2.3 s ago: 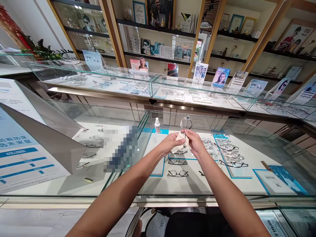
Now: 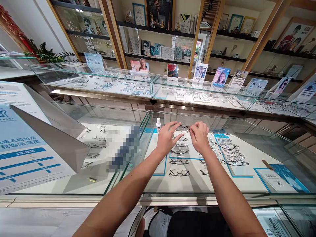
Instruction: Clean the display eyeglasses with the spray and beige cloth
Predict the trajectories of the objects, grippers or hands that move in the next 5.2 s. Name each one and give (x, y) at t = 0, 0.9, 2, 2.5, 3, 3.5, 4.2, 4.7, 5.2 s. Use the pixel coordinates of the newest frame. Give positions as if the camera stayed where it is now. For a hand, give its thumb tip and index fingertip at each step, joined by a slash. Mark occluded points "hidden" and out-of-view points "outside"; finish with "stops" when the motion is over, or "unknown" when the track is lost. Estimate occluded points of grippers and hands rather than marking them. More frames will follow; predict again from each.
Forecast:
black half-rim eyeglasses: (187, 127) (184, 124) (200, 83) (213, 74) (214, 76) (211, 77) (205, 81) (203, 81) (208, 80)
left hand: (184, 134)/(181, 124) (178, 128)/(172, 119) (187, 92)/(174, 66) (195, 93)/(169, 50) (192, 92)/(172, 61) (194, 92)/(168, 61) (199, 96)/(164, 64) (200, 95)/(166, 60) (195, 92)/(168, 62)
right hand: (191, 131)/(189, 132) (188, 130)/(194, 119) (206, 96)/(229, 76) (218, 96)/(268, 62) (223, 102)/(279, 62) (223, 100)/(263, 68) (222, 102)/(243, 72) (220, 101)/(236, 71) (221, 100)/(251, 71)

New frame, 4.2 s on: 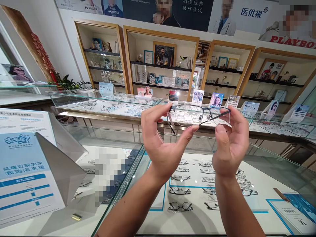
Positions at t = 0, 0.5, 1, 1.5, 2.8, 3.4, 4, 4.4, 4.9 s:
black half-rim eyeglasses: (201, 115) (200, 114) (204, 113) (204, 112) (203, 116) (203, 114) (200, 118) (196, 121) (198, 121)
left hand: (198, 127)/(172, 106) (198, 125)/(173, 104) (194, 122)/(174, 102) (194, 121)/(176, 103) (197, 129)/(176, 108) (196, 125)/(177, 105) (190, 124)/(182, 105) (194, 130)/(191, 110) (196, 130)/(188, 104)
right hand: (217, 129)/(229, 107) (215, 128)/(224, 106) (216, 128)/(235, 107) (215, 127)/(236, 105) (233, 116)/(224, 110) (234, 115)/(221, 111) (223, 118)/(216, 116) (206, 126)/(204, 129) (203, 124)/(202, 127)

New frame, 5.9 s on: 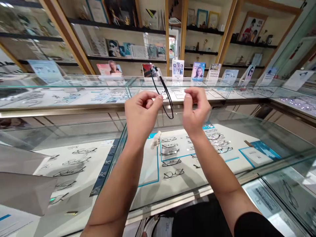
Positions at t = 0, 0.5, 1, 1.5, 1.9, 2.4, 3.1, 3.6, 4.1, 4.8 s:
black half-rim eyeglasses: (162, 92) (180, 122) (207, 127) (210, 132) stops
thin metal-frame eyeglasses: hidden hidden hidden hidden (210, 126) (207, 126) (164, 127) (166, 132) (165, 128) (171, 129)
left hand: (162, 99)/(162, 102) (185, 122)/(183, 123) (211, 124)/(211, 125) (208, 128)/(207, 129) (208, 126)/(206, 126) (205, 127)/(206, 127) (164, 128)/(162, 130) (166, 132)/(166, 133) (164, 129)/(164, 132) (168, 133)/(167, 134)
right hand: (187, 97)/(180, 95) (167, 137)/(163, 136) (161, 134)/(171, 143) (156, 140)/(167, 146) (156, 139)/(166, 146) (159, 137)/(169, 145) (168, 125)/(170, 135) (167, 130)/(169, 133) (175, 125)/(174, 128) (169, 130)/(170, 129)

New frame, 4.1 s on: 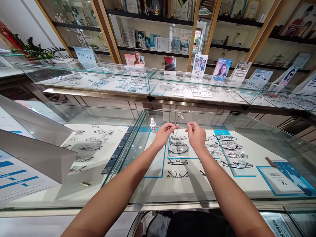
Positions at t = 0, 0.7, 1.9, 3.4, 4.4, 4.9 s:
thin metal-frame eyeglasses: (178, 125) (184, 126) (181, 121) (182, 123) (187, 122) (177, 125)
small white spray bottle: (154, 126) (154, 126) (154, 126) (154, 124) (161, 126) (168, 127)
left hand: (177, 126)/(176, 128) (180, 130)/(179, 132) (173, 124)/(172, 126) (159, 121)/(156, 116) (154, 113)/(162, 129) (172, 123)/(171, 130)
right hand: (189, 124)/(187, 126) (181, 128)/(182, 127) (186, 124)/(193, 119) (181, 128)/(179, 128) (186, 123)/(181, 128) (178, 128)/(175, 135)

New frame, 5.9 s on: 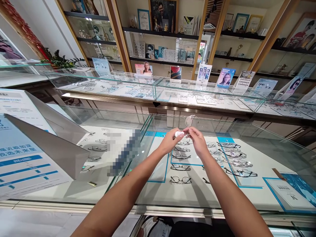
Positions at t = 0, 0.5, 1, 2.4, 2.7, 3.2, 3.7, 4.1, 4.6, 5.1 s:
thin metal-frame eyeglasses: (189, 128) (191, 128) (190, 128) (192, 127) (191, 127) (184, 129) (182, 130) (182, 131) (181, 133) (181, 135)
beige cleaning cloth: (170, 140) (170, 140) (170, 140) (170, 131) (172, 131) (176, 129) (180, 130) stops
small white spray bottle: (178, 134) (151, 124) (148, 126) stops
left hand: (184, 134)/(180, 137) (154, 125)/(153, 125) (152, 127)/(150, 125) (170, 126)/(171, 127) (172, 128)/(171, 129) (173, 126)/(174, 126) (178, 127)/(176, 130) (181, 130)/(181, 133) (182, 132)/(183, 132) (181, 133)/(181, 130)
right hand: (189, 128)/(184, 132) (190, 128)/(185, 131) (189, 129)/(187, 130) (191, 128)/(188, 129) (190, 128)/(187, 130) (185, 131)/(182, 135) (183, 133)/(181, 137) (182, 135)/(180, 139) stops

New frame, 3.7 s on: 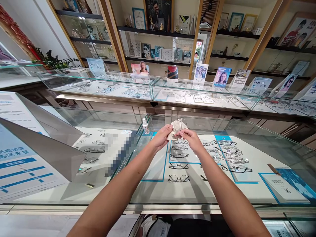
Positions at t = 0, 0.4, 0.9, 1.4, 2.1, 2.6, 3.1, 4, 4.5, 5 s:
thin metal-frame eyeglasses: (179, 128) (178, 130) (177, 132) (177, 134) (178, 133) (175, 133) (189, 129) (176, 131) (167, 143) (164, 143)
beige cleaning cloth: (176, 128) (178, 129) (176, 129) (176, 129) (176, 129) (174, 133) (177, 137) (165, 145) (161, 150) (166, 148)
left hand: (174, 126)/(173, 129) (177, 129)/(178, 132) (179, 130)/(180, 131) (177, 131)/(178, 129) (173, 123)/(179, 125) (174, 124)/(178, 131) (178, 129)/(181, 134) (172, 132)/(175, 135) (165, 126)/(168, 130) unknown
right hand: (179, 132)/(177, 136) (179, 133)/(177, 137) (176, 135)/(176, 138) (178, 134)/(176, 138) (180, 132)/(178, 135) (175, 137)/(174, 140) (190, 126)/(188, 127) (175, 139)/(172, 141) (168, 149)/(167, 152) (179, 142)/(175, 147)

